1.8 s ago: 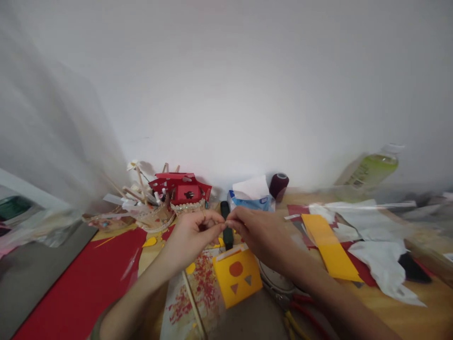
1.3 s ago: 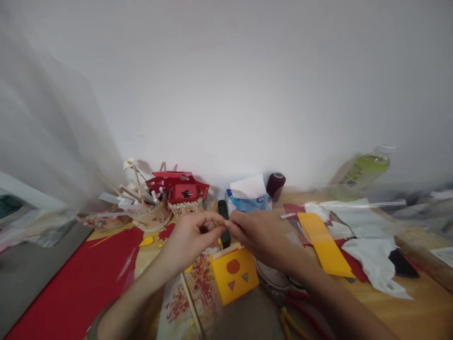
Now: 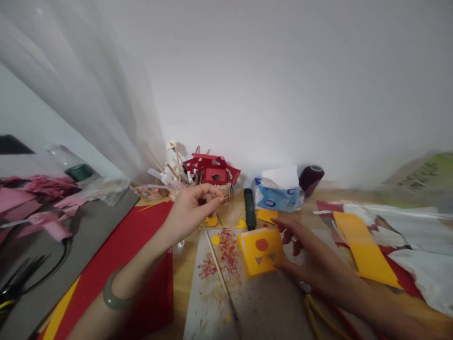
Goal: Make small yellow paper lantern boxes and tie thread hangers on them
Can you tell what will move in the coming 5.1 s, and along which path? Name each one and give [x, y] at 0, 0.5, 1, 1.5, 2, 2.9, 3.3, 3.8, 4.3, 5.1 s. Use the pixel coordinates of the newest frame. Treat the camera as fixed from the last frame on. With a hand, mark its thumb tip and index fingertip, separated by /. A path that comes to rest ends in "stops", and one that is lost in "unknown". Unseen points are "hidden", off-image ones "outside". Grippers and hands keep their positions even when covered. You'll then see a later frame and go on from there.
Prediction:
yellow paper lantern box: [261, 251] [262, 254] [267, 260] [258, 249] [258, 249] [260, 252] [263, 268] [255, 253] [254, 255] [256, 259]
piece of dark thread: hidden [202, 216] hidden hidden hidden hidden hidden [251, 251] [250, 250] [254, 246]
left hand: [223, 199]/[223, 201] [211, 198]/[212, 201] [224, 203]/[226, 206] [263, 201]/[262, 202] [268, 200]/[265, 202] [254, 255]/[254, 234] [254, 278]/[248, 287] [247, 295]/[245, 294] [248, 294]/[248, 295] [244, 279]/[252, 288]
right hand: [276, 257]/[269, 222] [277, 255]/[276, 248] [290, 274]/[285, 264] [275, 203]/[268, 192] [263, 204]/[266, 206] [270, 243]/[269, 248] [273, 260]/[267, 266] [267, 282]/[261, 288] [267, 281]/[268, 301] [283, 274]/[259, 283]

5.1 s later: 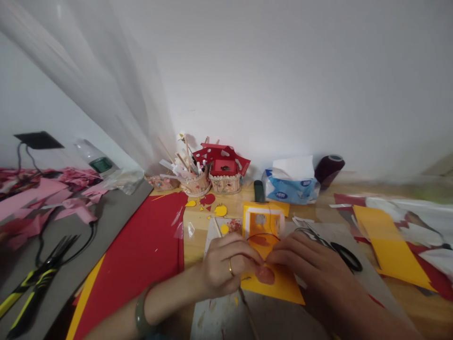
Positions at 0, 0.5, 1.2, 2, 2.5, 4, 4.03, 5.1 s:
yellow paper lantern box: [265, 246] [264, 246] [267, 244] [268, 250] [270, 228] [269, 216] [268, 216] [251, 203]
black-handled scissors: [334, 250] [334, 250] [334, 250] [334, 250] [334, 250] [334, 250] [334, 250] [317, 274]
piece of dark thread: [264, 234] [262, 234] [263, 242] [263, 231] [263, 225] [267, 226] [266, 226] hidden
left hand: [253, 265]/[261, 274] [258, 277]/[258, 277] [257, 265]/[262, 273] [270, 249]/[257, 236] [251, 238]/[247, 226] [258, 242]/[256, 239] [257, 241]/[255, 238] [254, 221]/[250, 212]
right hand: [295, 263]/[268, 270] [297, 263]/[267, 272] [284, 261]/[267, 267] [269, 248]/[256, 243] [280, 240]/[270, 241] [287, 260]/[264, 250] [292, 260]/[268, 251] [319, 284]/[298, 258]

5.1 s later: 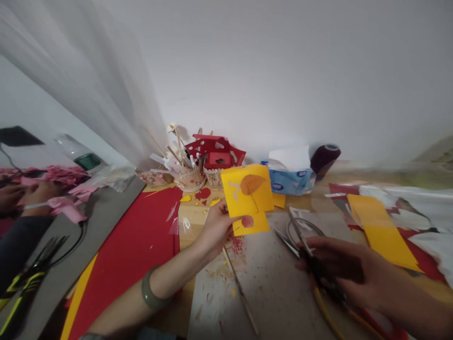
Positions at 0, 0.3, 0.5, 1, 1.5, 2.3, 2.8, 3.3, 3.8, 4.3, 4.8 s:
yellow paper lantern box: [247, 195] [249, 199] [254, 196] [252, 200] [256, 207] [246, 192] [247, 190] [246, 189] [263, 210] [262, 202] [256, 201]
black-handled scissors: [314, 263] [300, 267] [296, 255] [290, 254] [292, 254] [286, 250] [284, 249] [283, 249] [291, 254] [286, 245] [280, 244]
piece of dark thread: hidden hidden [255, 215] [251, 221] [252, 215] [252, 206] [250, 206] [250, 205] hidden hidden hidden
left hand: [250, 214]/[246, 205] [250, 213]/[248, 205] [251, 219]/[251, 212] [250, 222]/[248, 215] [251, 218]/[249, 206] [247, 223]/[245, 221] [245, 223]/[244, 221] [245, 223]/[242, 222] [249, 223]/[245, 215] [252, 227]/[246, 221] [247, 225]/[241, 218]
right hand: [316, 274]/[295, 248] [281, 270]/[278, 255] [272, 260]/[278, 256] [263, 253]/[275, 257] [263, 243]/[279, 256] [265, 239]/[282, 261] [264, 241]/[282, 261] [262, 244]/[286, 263] [265, 243]/[287, 263] [268, 235]/[281, 246] [254, 233]/[273, 244]

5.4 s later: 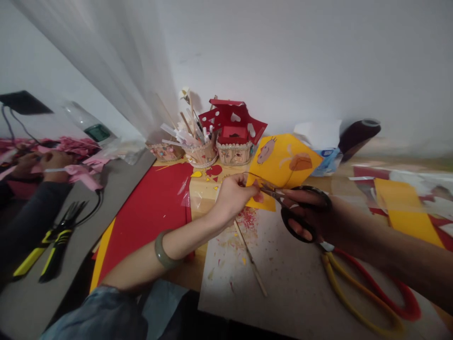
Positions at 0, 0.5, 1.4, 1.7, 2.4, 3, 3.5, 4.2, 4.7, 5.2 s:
piece of dark thread: [255, 176] [246, 174] [247, 174] [248, 174] [247, 173] [243, 171] [241, 171] [239, 171] stops
left hand: [260, 188]/[260, 190] [260, 187]/[258, 190] [260, 188]/[259, 191] [260, 188]/[258, 191] [261, 195]/[259, 190] [258, 192]/[254, 190] [256, 189]/[253, 189] stops
right hand: [283, 196]/[288, 215] [280, 201]/[296, 223] [280, 201]/[294, 222] [281, 201]/[292, 221] [277, 200]/[292, 222] [281, 201]/[295, 225] [276, 199]/[295, 226] [274, 200]/[288, 222] stops

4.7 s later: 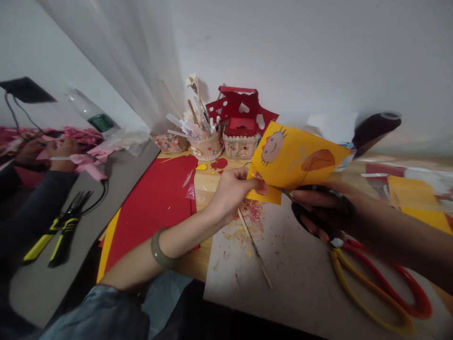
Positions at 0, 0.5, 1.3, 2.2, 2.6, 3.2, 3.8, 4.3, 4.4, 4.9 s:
left hand: [265, 185]/[261, 183] [265, 185]/[260, 183] [269, 177]/[260, 174] [273, 177]/[263, 177] [274, 177]/[265, 177] [273, 177]/[264, 179] stops
right hand: [287, 196]/[301, 216] [287, 193]/[300, 215] [289, 188]/[307, 217] [294, 188]/[307, 215] [296, 188]/[310, 214] [290, 190]/[302, 213] unknown

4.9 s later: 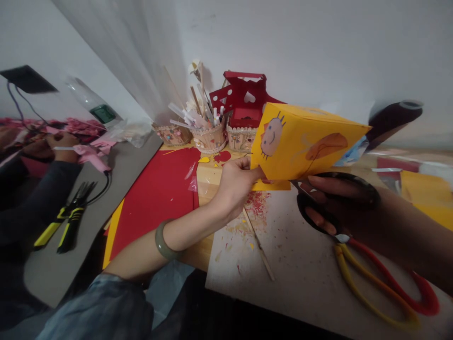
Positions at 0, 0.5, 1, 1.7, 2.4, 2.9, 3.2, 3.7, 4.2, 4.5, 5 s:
yellow paper lantern box: [306, 144] [306, 143] [306, 141] [306, 137] [314, 132] [312, 127] [310, 127] [278, 132] [302, 130] [292, 175] [286, 171]
black-handled scissors: [321, 198] [320, 198] [320, 198] [311, 193] [311, 192] [308, 186] [304, 183] [306, 207] [308, 225] stops
piece of dark thread: hidden [247, 155] [246, 156] [247, 153] [251, 151] [253, 145] [257, 145] [263, 157] [269, 172] [286, 165] hidden
left hand: [278, 166]/[268, 172] [275, 167]/[265, 173] [279, 167]/[269, 167] [276, 166]/[267, 162] [275, 167]/[273, 160] [268, 162]/[272, 160] [266, 159]/[270, 161] [262, 152]/[255, 151] [276, 160]/[272, 164] [273, 160]/[280, 171] [286, 162]/[278, 162]
right hand: [304, 182]/[321, 202] [302, 179]/[319, 203] [300, 179]/[312, 203] [292, 179]/[306, 202] [306, 169]/[302, 187] [309, 160]/[292, 174] [310, 163]/[290, 169] unknown

